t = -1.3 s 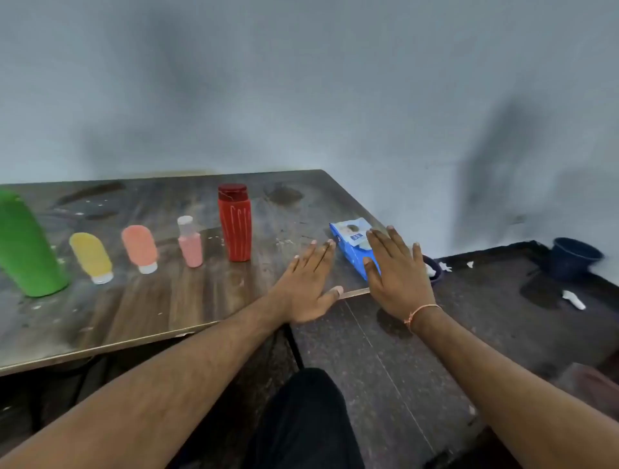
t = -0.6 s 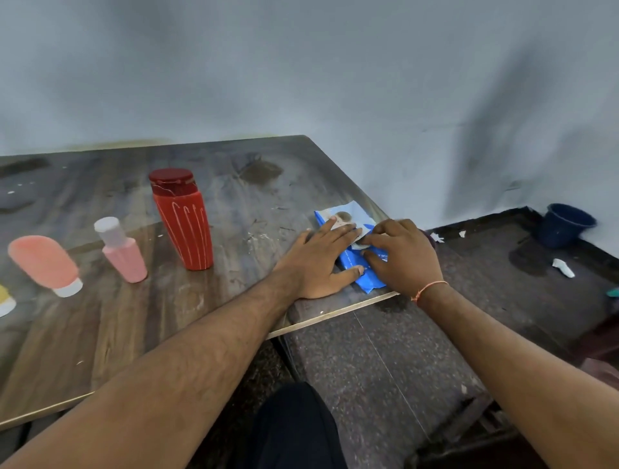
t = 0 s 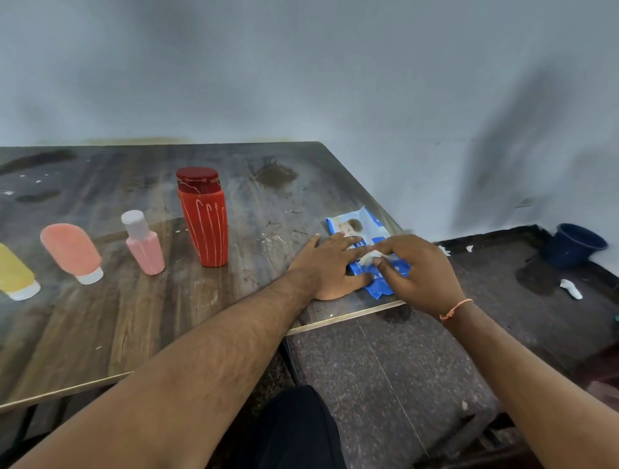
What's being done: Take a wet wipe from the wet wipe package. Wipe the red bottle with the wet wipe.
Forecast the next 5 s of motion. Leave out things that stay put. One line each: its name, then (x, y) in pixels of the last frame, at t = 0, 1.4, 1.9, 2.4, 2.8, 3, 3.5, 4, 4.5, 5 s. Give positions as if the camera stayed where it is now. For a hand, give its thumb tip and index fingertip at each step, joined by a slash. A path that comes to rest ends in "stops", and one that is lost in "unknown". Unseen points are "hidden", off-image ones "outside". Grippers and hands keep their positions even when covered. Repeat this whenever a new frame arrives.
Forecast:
white wet wipe: (370, 257) (239, 270) (234, 264) (261, 247) (246, 253) (243, 255) (238, 260) (170, 296) (110, 300) (109, 304)
red bottle: (204, 219) (204, 219) (204, 219) (204, 219) (207, 222) (199, 233) (172, 253) (52, 294) (53, 284) (57, 285)
left hand: (372, 272)/(369, 241) (230, 284)/(229, 269) (221, 275)/(222, 266) (197, 254)/(177, 233) (193, 231)/(207, 232) (185, 228)/(201, 227) (178, 245)/(186, 234) outside/(97, 262) outside/(81, 248) outside/(89, 254)
right hand: (378, 258)/(371, 255) (236, 280)/(241, 247) (232, 277)/(237, 258) (261, 245)/(260, 233) (248, 244)/(243, 235) (244, 247)/(235, 240) (239, 251)/(234, 243) (172, 290)/(154, 277) (119, 312)/(105, 301) (126, 312)/(107, 304)

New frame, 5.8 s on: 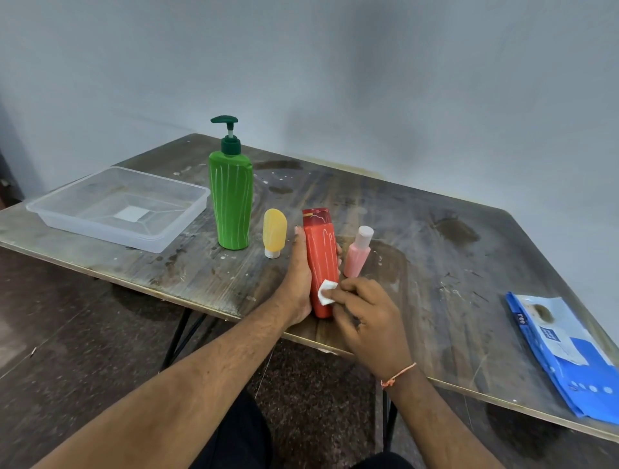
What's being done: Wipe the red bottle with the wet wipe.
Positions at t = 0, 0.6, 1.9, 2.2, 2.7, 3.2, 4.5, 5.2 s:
white wet wipe: (327, 292) (321, 310) (341, 281) (341, 287) (336, 275) (324, 288) (324, 267) (325, 267)
left hand: (298, 228)/(341, 253) (302, 228)/(344, 256) (303, 227)/(350, 258) (303, 228)/(350, 257) (307, 228)/(349, 256) (307, 226)/(346, 254) (315, 229)/(348, 259) (325, 231)/(351, 258)
right hand: (339, 302)/(330, 290) (331, 312)/(323, 307) (351, 292)/(341, 278) (349, 293)/(339, 284) (350, 293)/(339, 272) (341, 297)/(325, 283) (338, 284)/(325, 265) (336, 286)/(327, 265)

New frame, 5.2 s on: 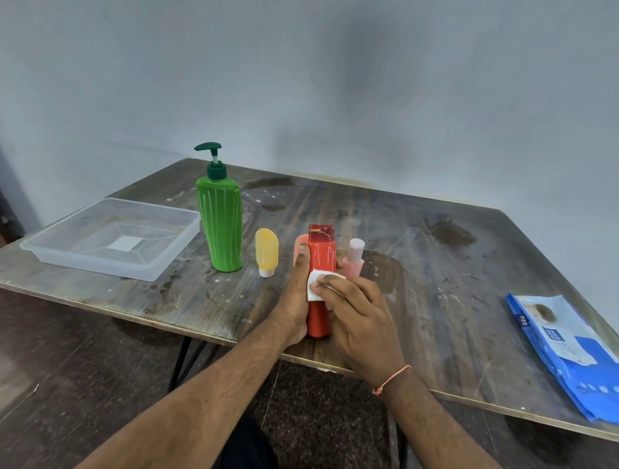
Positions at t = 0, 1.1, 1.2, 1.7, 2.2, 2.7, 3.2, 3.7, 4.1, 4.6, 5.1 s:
white wet wipe: (318, 283) (324, 277) (326, 270) (329, 265) (333, 262) (319, 272) (331, 284) (337, 268) (343, 266) (341, 262) (335, 266)
left hand: (314, 248)/(344, 272) (318, 248)/(348, 269) (320, 248)/(350, 268) (330, 252)/(350, 265) (323, 250)/(349, 264) (310, 250)/(340, 269) (298, 251)/(347, 268) (296, 249)/(341, 265) (300, 251)/(345, 266) (307, 252)/(339, 266) (307, 250)/(338, 266)
right hand: (331, 301)/(320, 281) (331, 302)/(331, 271) (331, 300)/(333, 264) (331, 297)/(335, 262) (337, 293)/(341, 256) (328, 296)/(327, 266) (331, 296)/(337, 272) (342, 290)/(341, 265) (350, 287)/(347, 262) (348, 290)/(343, 260) (337, 293)/(335, 263)

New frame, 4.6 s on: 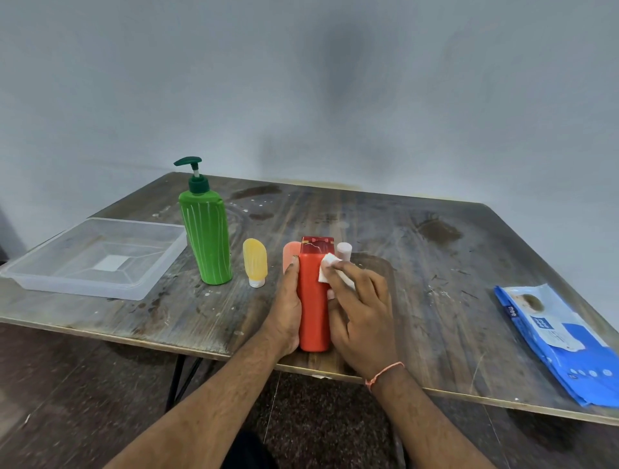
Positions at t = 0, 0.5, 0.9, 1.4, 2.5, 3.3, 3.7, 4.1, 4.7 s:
white wet wipe: (329, 267) (323, 271) (318, 291) (321, 295) (320, 241) (309, 240) (313, 255) (303, 292) (318, 255)
left hand: (294, 260)/(328, 271) (294, 257)/(327, 271) (292, 257)/(334, 270) (295, 258)/(333, 273) (290, 258)/(326, 264) (292, 255)/(324, 258) (294, 256)/(328, 263) (292, 262)/(328, 274) (293, 259)/(326, 267)
right hand: (337, 295)/(330, 265) (326, 298)/(322, 268) (326, 304)/(320, 282) (333, 304)/(324, 287) (326, 249)/(322, 237) (322, 249)/(314, 239) (325, 264)/(317, 253) (318, 302)/(306, 291) (332, 266)/(322, 253)

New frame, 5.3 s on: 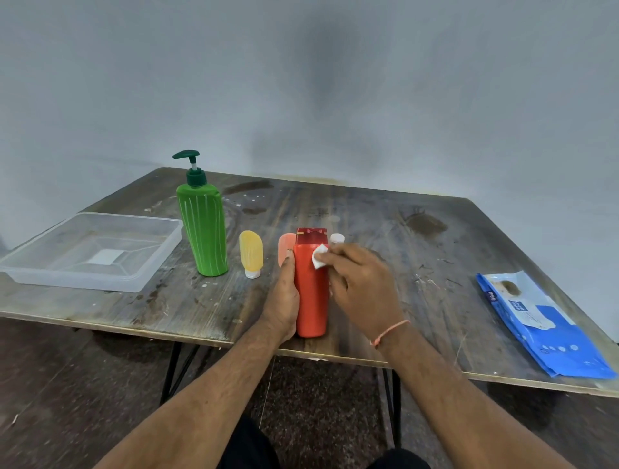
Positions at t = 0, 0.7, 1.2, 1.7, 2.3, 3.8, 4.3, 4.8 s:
white wet wipe: (319, 255) (309, 301) (317, 314) (330, 303) (317, 306) (306, 313) (312, 310) (319, 297)
left hand: (287, 253)/(320, 259) (287, 250)/(328, 267) (286, 251)/(327, 261) (309, 257)/(323, 264) (281, 252)/(327, 268) (295, 249)/(328, 263) (284, 248)/(326, 258) (281, 250)/(326, 261)
right hand: (331, 263)/(322, 252) (321, 307)/(311, 299) (330, 320)/(317, 312) (340, 313)/(331, 299) (328, 318)/(320, 303) (324, 312)/(309, 306) (325, 306)/(316, 305) (334, 296)/(323, 291)

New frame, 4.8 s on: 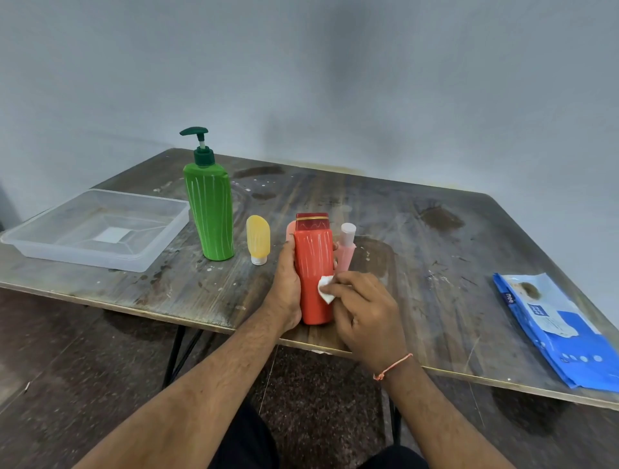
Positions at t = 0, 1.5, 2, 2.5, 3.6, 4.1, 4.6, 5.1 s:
white wet wipe: (326, 288) (327, 276) (325, 270) (315, 275) (329, 258) (321, 267) (337, 250) (338, 248)
left hand: (289, 238)/(335, 252) (298, 241)/(335, 253) (304, 241)/(336, 255) (311, 243)/(342, 264) (295, 245)/(333, 252) (297, 241)/(336, 253) (298, 243)/(331, 250) (307, 243)/(333, 251)
right hand: (341, 288)/(331, 283) (348, 278)/(336, 267) (339, 279)/(331, 265) (330, 283)/(320, 271) (347, 275)/(335, 253) (340, 277)/(328, 261) (351, 269)/(343, 245) (352, 269)/(345, 244)

